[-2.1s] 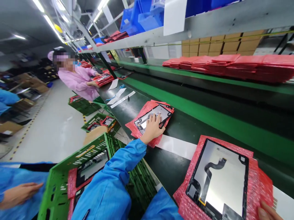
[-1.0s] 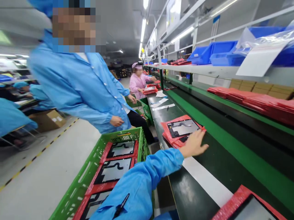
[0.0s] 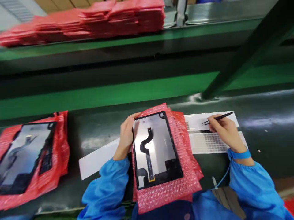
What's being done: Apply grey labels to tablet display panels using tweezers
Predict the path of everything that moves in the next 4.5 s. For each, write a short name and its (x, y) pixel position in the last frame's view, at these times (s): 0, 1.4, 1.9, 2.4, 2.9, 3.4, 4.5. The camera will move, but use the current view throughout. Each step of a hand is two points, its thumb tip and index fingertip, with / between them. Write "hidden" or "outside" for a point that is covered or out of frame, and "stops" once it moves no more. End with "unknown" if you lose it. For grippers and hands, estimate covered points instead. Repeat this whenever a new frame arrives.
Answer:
black tweezers: (218, 118) (201, 115) (201, 114) (184, 118) (183, 119) (183, 119) (216, 129)
tablet display panel: (155, 150) (156, 148) (158, 148) (154, 142) stops
pink bubble wrap sleeve: (162, 159) (163, 158) (162, 157) (159, 150) stops
left hand: (138, 115)/(144, 114) (134, 116)/(140, 117) (134, 115)/(140, 115) (178, 149)/(176, 141) (178, 150)/(174, 139) (178, 151)/(174, 138) (179, 150)/(173, 133)
right hand: (212, 119)/(211, 122) (195, 116)/(194, 118) (195, 115)/(195, 117) (180, 120)/(179, 122) (177, 121)/(178, 124) (177, 121)/(178, 124) (208, 131)/(209, 131)

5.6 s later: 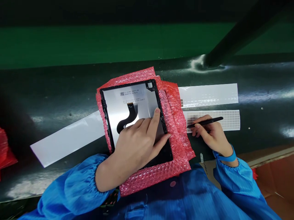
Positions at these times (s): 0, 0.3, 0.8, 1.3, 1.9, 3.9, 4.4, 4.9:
black tweezers: (205, 122) (208, 120) (145, 105) (116, 104) (123, 103) (215, 93) (207, 94) (200, 93)
small grey label: hidden hidden (123, 124) (103, 122) (107, 120) hidden hidden hidden
left hand: (167, 132)/(157, 111) (166, 137)/(158, 114) (153, 159)/(144, 127) (149, 154)/(148, 133) (145, 152)/(145, 134) unknown
right hand: (195, 125)/(194, 125) (201, 121)/(199, 123) (134, 111)/(139, 111) (102, 109)/(115, 111) (111, 111)/(119, 111) (208, 91)/(205, 93) (198, 96)/(197, 96) (189, 94)/(190, 96)

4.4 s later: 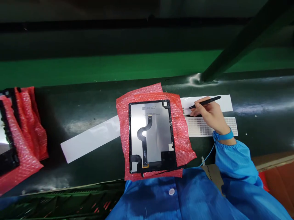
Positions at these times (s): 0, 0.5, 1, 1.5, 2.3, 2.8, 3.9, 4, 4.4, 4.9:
black tweezers: (204, 103) (198, 102) (198, 99) (187, 113) (187, 114) (187, 113) (206, 129) (206, 130) (205, 129) (200, 116)
small grey label: hidden hidden (182, 109) (170, 125) (169, 126) (169, 125) hidden hidden hidden (170, 126)
right hand: (196, 104)/(196, 104) (189, 103)/(190, 105) (191, 100)/(192, 104) (180, 116)/(180, 118) (179, 118)/(178, 119) (178, 117)/(178, 117) (196, 130)/(196, 131) (196, 130)/(196, 131) (195, 130)/(195, 132) (192, 117)/(191, 120)

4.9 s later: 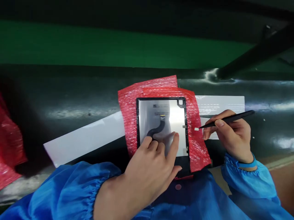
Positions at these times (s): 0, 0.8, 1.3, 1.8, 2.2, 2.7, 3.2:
black tweezers: (227, 120) (154, 115) (156, 114) (157, 111) (220, 105) (222, 108) (223, 108)
small grey label: (197, 129) (134, 127) (134, 126) (136, 125) stops
left hand: (174, 162)/(173, 136) (162, 162)/(164, 136) (161, 160)/(162, 139) (161, 163)/(162, 139) (127, 127)/(121, 132) (134, 123)/(126, 121) unknown
right hand: (215, 120)/(213, 123) (141, 118)/(146, 120) (142, 118)/(147, 120) (142, 116)/(148, 117) (210, 102)/(209, 105) (214, 105)/(210, 107) (216, 105)/(208, 107)

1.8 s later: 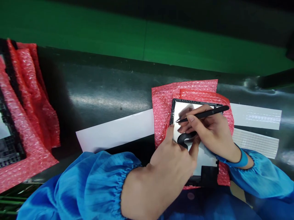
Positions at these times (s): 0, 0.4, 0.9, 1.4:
black tweezers: (203, 114) (276, 118) (270, 120) (273, 121)
left hand: (187, 167)/(190, 141) (161, 125)/(151, 128) (168, 122)/(155, 117) unknown
right hand: (186, 117)/(187, 119) (263, 113)/(258, 116) (263, 116)/(251, 117) (271, 117)/(251, 117)

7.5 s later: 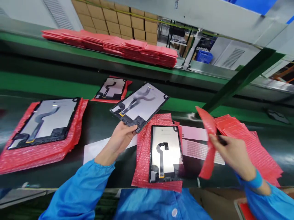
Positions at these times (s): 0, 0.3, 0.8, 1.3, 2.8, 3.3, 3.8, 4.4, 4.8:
black tweezers: (221, 140) (170, 141) (192, 141) (198, 134) (195, 128) (188, 128) (187, 128) (188, 128) (205, 138)
tablet display panel: (139, 106) (140, 112) (159, 142) (159, 147) stops
pink bubble wrap sleeve: (208, 141) (172, 153) (166, 152) (163, 151) stops
small grey label: hidden hidden hidden hidden (183, 135) (177, 135) (176, 135) (177, 135) hidden
left hand: (141, 127)/(136, 115) (145, 139)/(139, 122) (176, 171)/(170, 168) (179, 174)/(177, 179) (187, 171)/(183, 157) (180, 156)/(177, 143) (179, 155)/(177, 143) (179, 154)/(177, 141) (180, 153)/(177, 138)
right hand: (205, 141)/(209, 146) (176, 138)/(177, 133) (182, 143)/(182, 143) (191, 134)/(188, 140) (191, 125)/(189, 132) (183, 126)/(181, 133) (183, 127)/(181, 133) (183, 126)/(182, 133) (200, 136)/(198, 141)

